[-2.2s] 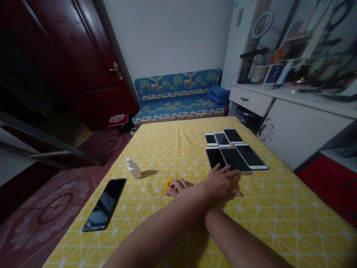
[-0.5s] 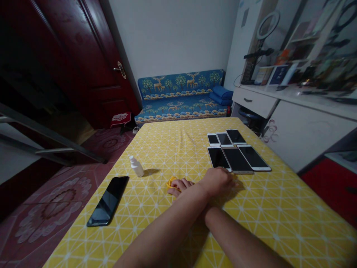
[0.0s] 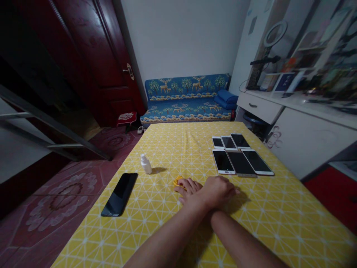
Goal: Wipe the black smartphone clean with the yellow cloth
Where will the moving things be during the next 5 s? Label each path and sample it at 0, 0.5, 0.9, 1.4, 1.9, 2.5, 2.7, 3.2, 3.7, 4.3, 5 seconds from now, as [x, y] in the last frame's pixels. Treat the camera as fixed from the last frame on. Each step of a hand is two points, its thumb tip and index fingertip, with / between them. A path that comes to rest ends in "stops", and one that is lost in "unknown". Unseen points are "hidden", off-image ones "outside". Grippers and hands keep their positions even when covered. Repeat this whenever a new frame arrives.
black smartphone: [120, 194] [120, 194] [124, 191] [124, 193] [158, 190] [197, 183] [197, 187] [187, 178] [191, 179] [191, 178] [198, 184]
yellow cloth: [177, 182] [179, 183] [181, 185] [183, 184] [186, 181] [207, 173] [205, 174] [208, 173] [208, 174] [208, 173] [200, 175]
left hand: [239, 193]/[233, 194] [190, 197]/[197, 189] [128, 193]/[117, 182] [131, 195]/[116, 182] [165, 197]/[156, 178] [199, 184]/[195, 170] [197, 186]/[194, 172] [186, 177]/[188, 171] [184, 172]/[191, 171] [182, 170]/[191, 171] [191, 176]/[200, 171]

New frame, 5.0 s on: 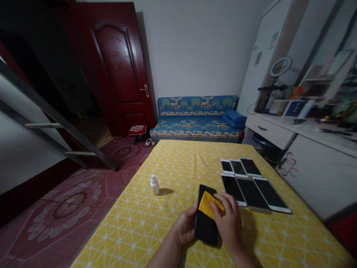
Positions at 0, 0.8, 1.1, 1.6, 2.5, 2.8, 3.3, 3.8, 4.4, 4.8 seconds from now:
black smartphone: [207, 215] [206, 213] [206, 214] [206, 212] [205, 215] [206, 215] [206, 217] [205, 215] [201, 212] [199, 204]
yellow cloth: [209, 205] [202, 201] [204, 195] [213, 190] [200, 197] [199, 200] [205, 185] [210, 187] [200, 201] [195, 222]
left hand: [200, 205]/[208, 200] [198, 205]/[206, 205] [200, 206]/[207, 205] [200, 206]/[208, 199] [199, 207]/[208, 207] [199, 208]/[207, 206] [202, 213]/[210, 204] [198, 210]/[207, 200] [195, 205]/[202, 207] [192, 201]/[202, 201]
right hand: [214, 202]/[214, 198] [210, 207]/[200, 200] [210, 201]/[202, 193] [216, 193]/[211, 186] [207, 205]/[197, 196] [207, 205]/[196, 200] [210, 188]/[201, 183] [214, 190]/[208, 185] [205, 208]/[195, 200] [205, 229]/[191, 221]

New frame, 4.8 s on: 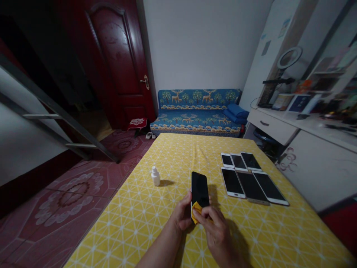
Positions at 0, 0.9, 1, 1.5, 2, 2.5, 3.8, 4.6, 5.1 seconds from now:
black smartphone: [200, 195] [203, 206] [204, 207] [202, 203] [201, 196] [202, 203] [199, 194] [196, 190] [195, 190]
yellow cloth: [196, 211] [203, 177] [204, 177] [198, 190] [195, 210] [198, 193] [205, 197] [200, 206] [203, 204]
left hand: [193, 192]/[202, 192] [199, 200]/[206, 196] [199, 201]/[208, 195] [196, 196]/[203, 198] [199, 197]/[202, 200] [201, 197]/[204, 198] [195, 193]/[196, 182] [190, 189]/[189, 179] [191, 191]/[192, 182]
right hand: [205, 218]/[192, 210] [208, 182]/[199, 175] [208, 181]/[200, 173] [204, 196]/[194, 188] [204, 214]/[192, 209] [205, 197]/[194, 192] [212, 204]/[200, 196] [208, 213]/[195, 205] [209, 212]/[201, 202]

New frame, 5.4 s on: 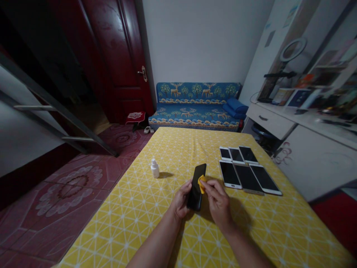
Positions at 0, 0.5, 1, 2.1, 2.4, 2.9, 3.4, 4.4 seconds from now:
black smartphone: [196, 188] [200, 195] [196, 194] [193, 192] [192, 188] [189, 187] [192, 190] [195, 192]
yellow cloth: [202, 183] [210, 176] [212, 183] [192, 183] [185, 198] [193, 195] [193, 188] [202, 174]
left hand: [195, 185]/[199, 179] [200, 188]/[205, 183] [195, 191]/[207, 192] [190, 182]/[199, 186] [187, 179]/[202, 183] [184, 178]/[199, 178] [187, 180]/[197, 182] [190, 181]/[201, 183]
right hand: [208, 190]/[200, 181] [213, 177]/[208, 169] [212, 176]/[207, 171] [197, 190]/[188, 181] [192, 204]/[181, 197] [199, 200]/[189, 193] [198, 192]/[189, 186] [207, 177]/[202, 169]

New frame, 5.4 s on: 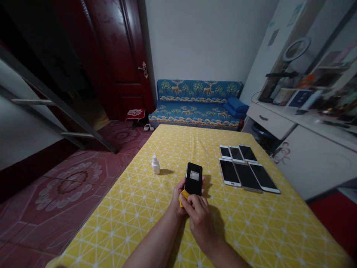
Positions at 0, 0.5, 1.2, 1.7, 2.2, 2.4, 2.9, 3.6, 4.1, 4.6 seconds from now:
black smartphone: hidden [188, 181] [191, 185] [195, 188] [196, 189] [196, 189] [197, 191] [198, 193] [196, 188] [195, 185]
yellow cloth: [184, 197] [194, 202] [199, 191] [200, 183] [200, 175] [194, 180] [202, 172] [200, 172] [191, 186] [188, 198]
right hand: [188, 205]/[179, 195] [201, 208]/[189, 201] [204, 197]/[194, 189] [207, 188]/[196, 181] [203, 181]/[195, 174] [198, 187]/[189, 179] [206, 177]/[199, 170] [204, 176]/[196, 169] [197, 193]/[187, 185] [195, 203]/[183, 196]

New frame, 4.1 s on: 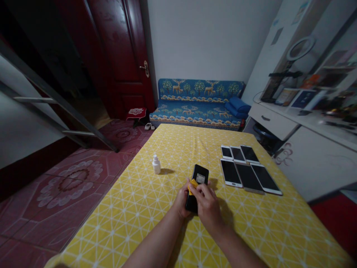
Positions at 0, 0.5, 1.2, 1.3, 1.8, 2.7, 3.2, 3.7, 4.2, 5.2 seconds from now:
black smartphone: [197, 188] [196, 185] [188, 182] [188, 181] [192, 182] [201, 179] [201, 179] [196, 179] [195, 179] [198, 183]
yellow cloth: [192, 186] [189, 198] [196, 197] [199, 194] [210, 195] [219, 198] [217, 199] [217, 195] [204, 189] [200, 180]
left hand: [193, 178]/[206, 184] [186, 175]/[204, 181] [183, 174]/[192, 170] [183, 174]/[190, 169] [189, 178]/[187, 173] [194, 176]/[192, 169] [193, 177]/[194, 170] [188, 176]/[188, 169] [188, 176]/[187, 169] [191, 178]/[192, 170]
right hand: [198, 193]/[188, 185] [196, 204]/[185, 196] [202, 203]/[193, 194] [205, 201]/[197, 191] [212, 195]/[212, 185] [220, 190]/[219, 187] [218, 191]/[216, 189] [218, 190]/[217, 185] [205, 199]/[198, 188] [197, 193]/[192, 178]

